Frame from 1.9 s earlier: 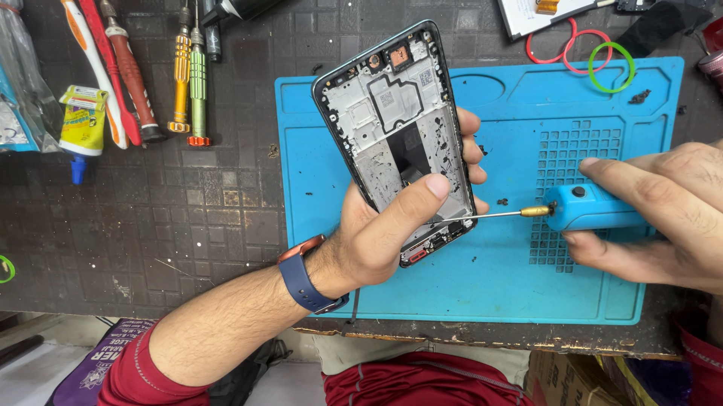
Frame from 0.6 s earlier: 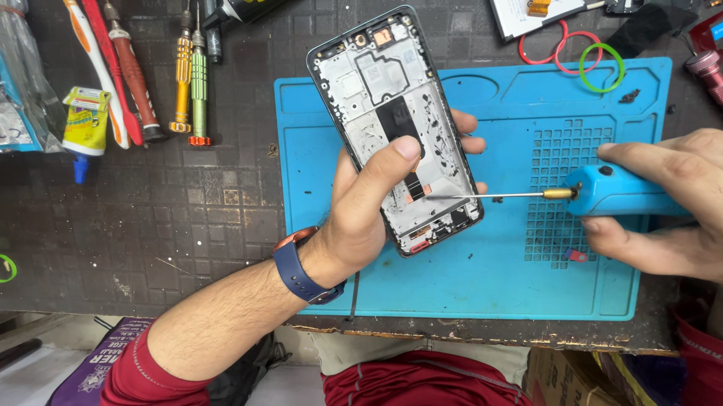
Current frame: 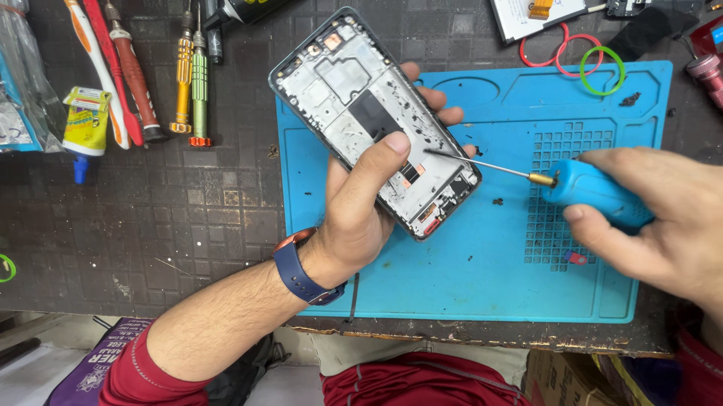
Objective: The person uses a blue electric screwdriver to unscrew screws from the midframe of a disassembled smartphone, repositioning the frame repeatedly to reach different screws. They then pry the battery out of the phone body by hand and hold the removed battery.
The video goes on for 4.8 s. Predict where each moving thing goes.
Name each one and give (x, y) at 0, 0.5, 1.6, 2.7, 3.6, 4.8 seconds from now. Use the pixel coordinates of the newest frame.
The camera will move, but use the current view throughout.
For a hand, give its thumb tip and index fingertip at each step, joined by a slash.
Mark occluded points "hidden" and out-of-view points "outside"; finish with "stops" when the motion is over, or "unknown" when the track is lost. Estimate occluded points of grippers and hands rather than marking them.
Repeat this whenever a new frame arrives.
smartphone midframe: (375, 124) (368, 157) (376, 162) (375, 161) (374, 161) (380, 163)
blue electric screwdriver: (590, 192) (579, 195) (571, 200) (571, 198) stops
left hand: (400, 144)/(416, 80) (395, 199)/(395, 114) (410, 204)/(395, 131) (412, 204)/(394, 129) (412, 203)/(394, 129) (417, 207)/(403, 134)
right hand: (569, 208)/(581, 157) (559, 209)/(572, 174) (550, 211)/(571, 173) (549, 209)/(570, 177) (546, 210)/(569, 173) (542, 207)/(567, 179)

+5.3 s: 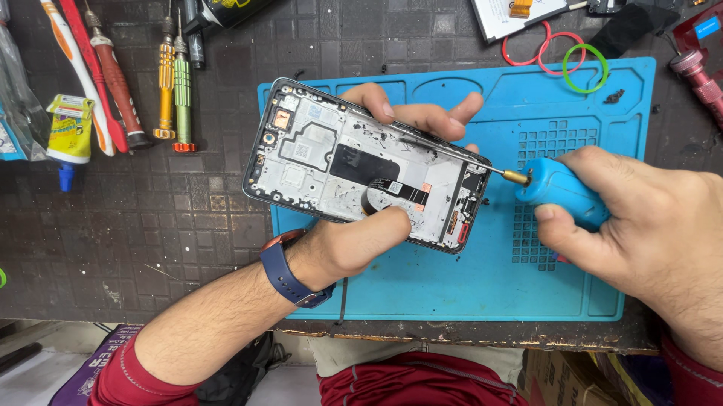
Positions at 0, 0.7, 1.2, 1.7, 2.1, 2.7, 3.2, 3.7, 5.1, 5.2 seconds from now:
smartphone midframe: (367, 165) (375, 166) (381, 164) (384, 163) (383, 161) (383, 164) (384, 162) (382, 163) (395, 171) (398, 170)
left hand: (407, 208)/(389, 131) (407, 212)/(398, 138) (407, 210)/(403, 138) (413, 207)/(407, 138) (409, 206)/(405, 136) (413, 208)/(408, 140) (413, 205)/(409, 138) (412, 209)/(408, 142) (424, 220)/(427, 152) (428, 220)/(431, 151)

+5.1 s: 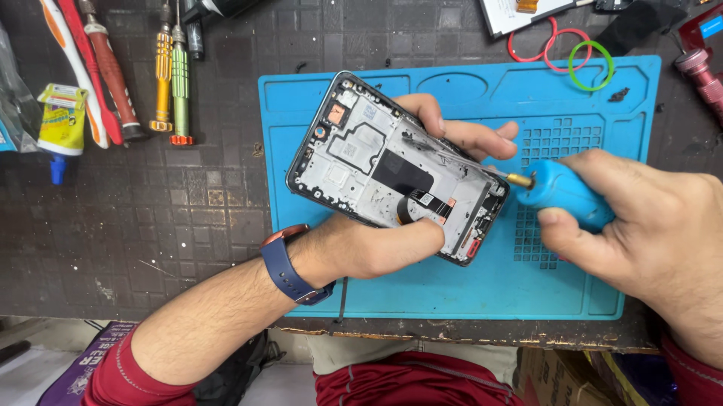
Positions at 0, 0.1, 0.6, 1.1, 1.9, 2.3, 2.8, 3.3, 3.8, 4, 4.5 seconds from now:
smartphone midframe: (398, 168) (400, 167) (400, 165) (399, 164) (398, 162) (399, 165) (399, 166) (400, 165) (395, 161) (383, 160) (367, 160)
left hand: (426, 218)/(430, 149) (429, 218)/(435, 149) (430, 218)/(436, 148) (430, 217)/(436, 148) (428, 216)/(433, 147) (429, 219)/(437, 149) (427, 220)/(435, 150) (447, 217)/(437, 145) (434, 212)/(425, 135) (431, 193)/(397, 122) (421, 182)/(380, 120)

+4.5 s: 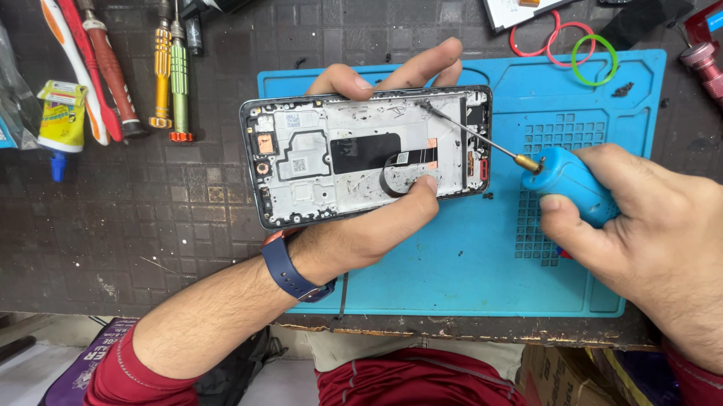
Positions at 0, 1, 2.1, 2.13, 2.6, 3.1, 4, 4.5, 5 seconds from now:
smartphone midframe: (366, 156) (360, 154) (357, 124) (357, 120) (399, 120) (421, 119) (404, 119) (401, 123) (388, 121)
blue electric screwdriver: (567, 182) (567, 180) (609, 196) (614, 197) (585, 204) (577, 198) (573, 198) (545, 199) (552, 191)
left hand: (420, 178)/(379, 116) (417, 175)/(373, 117) (309, 132)/(408, 56) (303, 130)/(410, 58) (292, 65)/(476, 91) (320, 47)/(489, 107) (296, 49)/(474, 102) (296, 60)/(462, 111) (287, 71)/(450, 102)
right hand: (541, 195)/(568, 166) (542, 193)/(571, 164) (568, 221)/(593, 172) (570, 221)/(597, 170) (561, 232)/(577, 170) (552, 224)/(572, 165) (541, 222)/(565, 165) (517, 220)/(553, 167) (519, 212)/(555, 162)

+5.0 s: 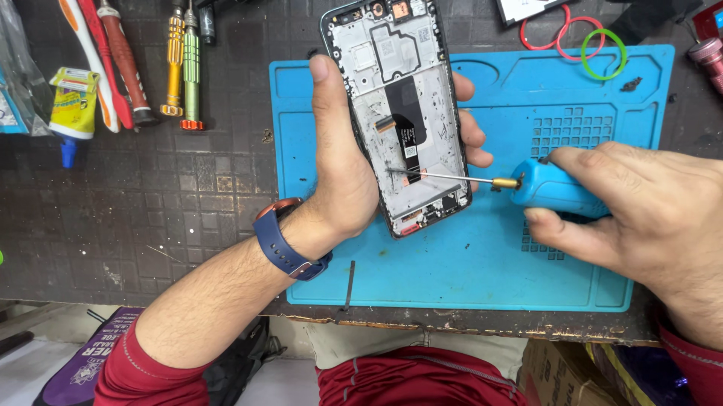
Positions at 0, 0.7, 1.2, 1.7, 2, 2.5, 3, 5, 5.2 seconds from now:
smartphone midframe: (398, 115) (393, 116) (391, 116) (391, 116) (392, 116) (391, 115) (418, 116) (446, 184) (446, 184)
blue electric screwdriver: (558, 188) (555, 189) (555, 190) (554, 193) (554, 191) (555, 193) (606, 209) (662, 118) (623, 139)
silver phone battery: (528, 8) (528, 8) (528, 8) (528, 8) (528, 8) (528, 8) (528, 8) outside (410, 81)
left hand: (299, 63)/(459, 97) (291, 60)/(453, 95) (289, 62)/(451, 97) (291, 65)/(452, 98) (290, 59)/(453, 97) (290, 57)/(455, 95) (332, 33)/(467, 79) outside outside/(422, 35)
right hand: (525, 209)/(562, 159) (522, 212)/(559, 159) (522, 213)/(556, 159) (523, 218)/(558, 163) (522, 218)/(560, 162) (522, 218)/(556, 164) (568, 234)/(605, 174) (622, 138)/(676, 102) (591, 152)/(641, 109)

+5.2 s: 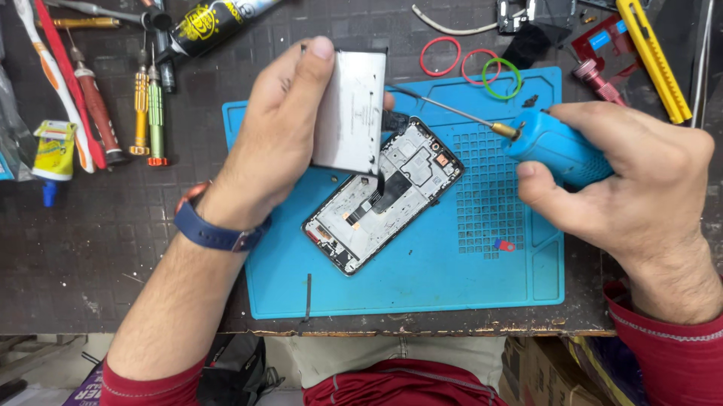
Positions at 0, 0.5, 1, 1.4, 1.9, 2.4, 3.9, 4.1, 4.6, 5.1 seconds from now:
blue electric screwdriver: (554, 147) (541, 161) (550, 157) (550, 156) (559, 146) (564, 159) (567, 154) (572, 148) (563, 158) (561, 170)
silver phone battery: (345, 111) (365, 138) (371, 138) (368, 139) (377, 153) (367, 137) (382, 137) (382, 136) (372, 137) (368, 138)
left hand: (322, 38)/(364, 70) (348, 94)/(377, 89) (368, 107)/(397, 94) (365, 107)/(392, 101) (377, 117)/(400, 118) (369, 104)/(401, 104) (368, 96)/(379, 96) (365, 92)/(381, 100) (344, 87)/(368, 96) (373, 113)/(377, 86)
right hand: (528, 160)/(564, 119) (517, 175)/(541, 131) (522, 170)/(541, 129) (523, 171)/(542, 130) (530, 167)/(552, 129) (535, 183)/(556, 140) (539, 166)/(556, 124) (546, 164)/(564, 124) (541, 173)/(565, 127) (535, 193)/(555, 152)

